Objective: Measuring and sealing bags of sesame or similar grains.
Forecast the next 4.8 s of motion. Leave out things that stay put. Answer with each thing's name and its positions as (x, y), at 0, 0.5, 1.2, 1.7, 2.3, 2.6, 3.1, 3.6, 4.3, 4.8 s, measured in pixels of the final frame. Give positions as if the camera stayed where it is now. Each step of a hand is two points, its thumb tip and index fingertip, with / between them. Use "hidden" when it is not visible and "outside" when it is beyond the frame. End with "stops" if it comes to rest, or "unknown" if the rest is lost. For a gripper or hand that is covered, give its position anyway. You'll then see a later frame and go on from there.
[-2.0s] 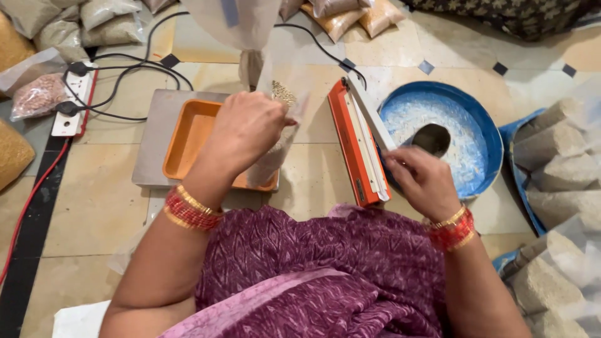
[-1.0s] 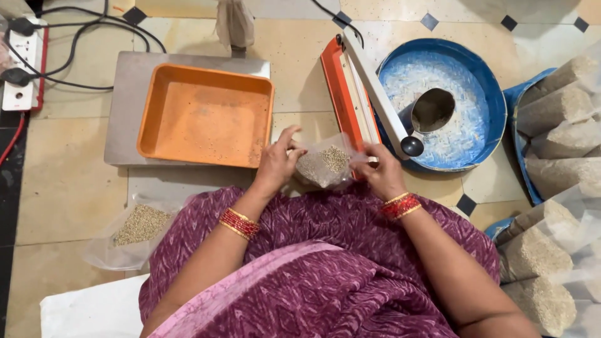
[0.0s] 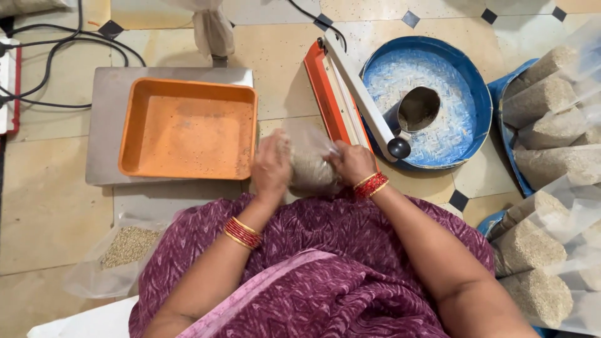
clear plastic bag of grain: (311, 163) (319, 147) (317, 133) stops
left hand: (287, 144)/(289, 141) (313, 185)/(314, 186) (308, 180)/(307, 166) (306, 178)/(306, 167) (307, 177)/(303, 169) (306, 175)/(302, 168) (304, 176)/(304, 165) (312, 174)/(299, 173) (314, 169)/(300, 168) (306, 157)/(296, 158)
right hand: (324, 159)/(333, 156) (348, 131)/(356, 133) (414, 111)/(403, 110) (376, 126)/(379, 131) (380, 124)/(379, 134) (379, 123)/(378, 135) (411, 114)/(400, 120) (356, 140)/(356, 132) (353, 143)/(352, 140) (345, 134)/(337, 152)

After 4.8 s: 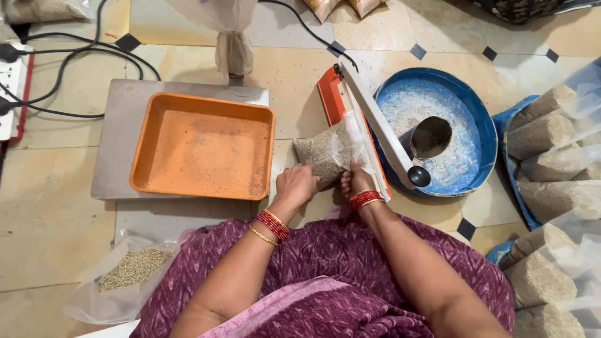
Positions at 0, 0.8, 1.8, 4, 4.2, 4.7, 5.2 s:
clear plastic bag of grain: (327, 153) (328, 276) hidden hidden hidden hidden hidden
clear plastic bag of grain: (539, 321) (539, 321) hidden (481, 278) (322, 184) (257, 157) (260, 156)
partly filled open bag of grain: (130, 272) (130, 272) (132, 277) (85, 303) stops
left hand: (317, 179)/(307, 180) (304, 285)/(321, 265) (148, 280)/(145, 284) (233, 193)/(230, 190) (229, 187)/(227, 183) (232, 182)/(226, 173) (232, 183)/(224, 172)
right hand: (356, 158)/(347, 176) (371, 222)/(368, 239) (345, 252)/(344, 267) (571, 221)/(548, 233) (386, 140)/(389, 156) (274, 167)/(282, 158) (446, 131)/(454, 127)

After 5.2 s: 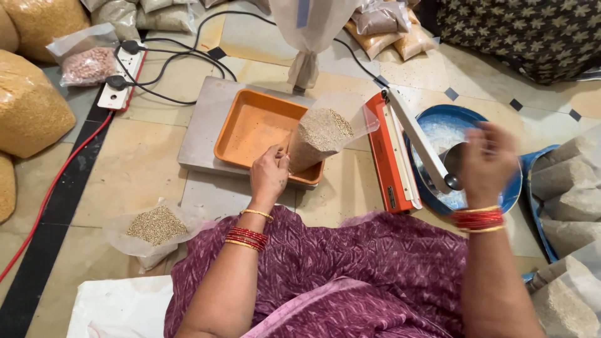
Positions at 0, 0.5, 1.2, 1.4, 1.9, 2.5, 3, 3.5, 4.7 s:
steel mug: (455, 160) (458, 162) (515, 119) (406, 168) (346, 183) (343, 182) (351, 191) (343, 184) (346, 190)
left hand: (287, 155)/(281, 146) (278, 153)/(267, 136) (304, 156)/(296, 141) (373, 208)/(362, 160) (341, 204)/(329, 188) (338, 199)/(327, 185) (344, 208)/(335, 190) (338, 202)/(328, 185) (338, 208)/(330, 192)
right hand: (473, 131)/(481, 129) (441, 166)/(443, 182) (544, 146)/(542, 160) (442, 179)/(442, 182) (333, 102)/(330, 107) (348, 101)/(344, 102) (351, 146)/(345, 151) (323, 111)/(312, 116) (339, 102)/(337, 107)

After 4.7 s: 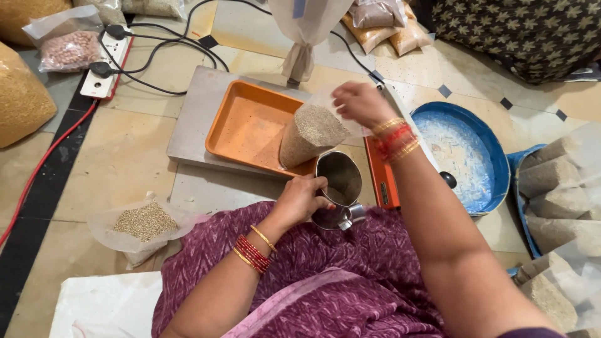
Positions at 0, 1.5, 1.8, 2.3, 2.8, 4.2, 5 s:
steel mug: (338, 188) (334, 188) (331, 188) (332, 190) (337, 197) (378, 200) (466, 189)
left hand: (331, 207)/(323, 190) (328, 207)/(319, 190) (325, 205)/(317, 188) (327, 209)/(314, 195) (330, 216)/(322, 199) (367, 225)/(368, 211) (344, 218)/(346, 203)
right hand: (334, 98)/(332, 103) (335, 103)/(333, 104) (316, 103)/(306, 111) (361, 105)/(362, 115) (347, 116)/(347, 122) (381, 213)/(381, 211) (465, 202)/(471, 206)

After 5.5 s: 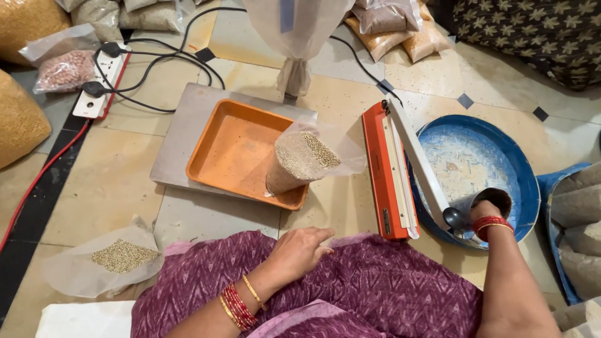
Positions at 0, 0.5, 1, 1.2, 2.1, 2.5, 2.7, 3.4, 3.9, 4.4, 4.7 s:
clear plastic bag of grain: (300, 161) (300, 161) (291, 152) (294, 115) (348, 228) (347, 224) (348, 231) (355, 201) (369, 183) stops
left hand: (331, 252)/(333, 234) (340, 238)/(339, 226) (315, 166)/(319, 162) (323, 137)/(317, 142) (326, 209)/(323, 213) (326, 202)/(327, 210) (318, 211)/(319, 220) (374, 255)/(370, 242) (348, 227)/(361, 209) (349, 233)/(358, 211) (351, 232)/(358, 211)
right hand: (475, 206)/(476, 208) (454, 129)/(448, 127) (393, 178)/(390, 173) (408, 216)/(405, 211) (389, 228)/(390, 227) (385, 226)/(381, 225) (387, 242)/(385, 242) (389, 196)/(396, 200) (413, 188)/(404, 193) (429, 197)/(435, 191) (416, 190)/(425, 193)

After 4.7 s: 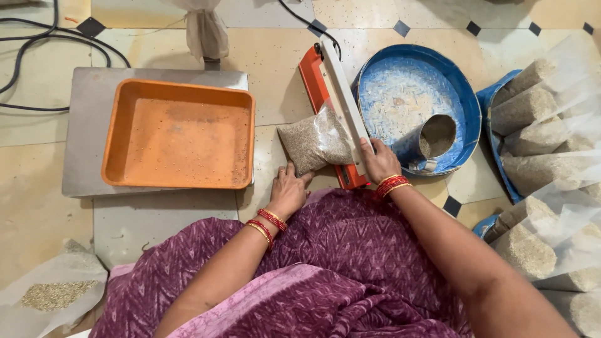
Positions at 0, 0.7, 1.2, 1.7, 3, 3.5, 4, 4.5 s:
clear plastic bag of grain: (316, 142) (317, 144) (317, 144) (317, 144) (315, 134) (309, 214) (230, 281) hidden
left hand: (308, 195)/(312, 172) (318, 211)/(317, 185) (295, 209)/(293, 190) (287, 207)/(288, 187) (288, 201)/(284, 177) (288, 205)/(290, 175) (184, 233)/(215, 225) (178, 85)/(196, 75)
right hand: (362, 139)/(373, 140) (366, 134)/(372, 137) (381, 128)/(381, 134) (379, 141)/(378, 141) (336, 138)/(329, 153) (336, 178)/(340, 195) (341, 209)/(340, 227) (434, 210)/(426, 222)

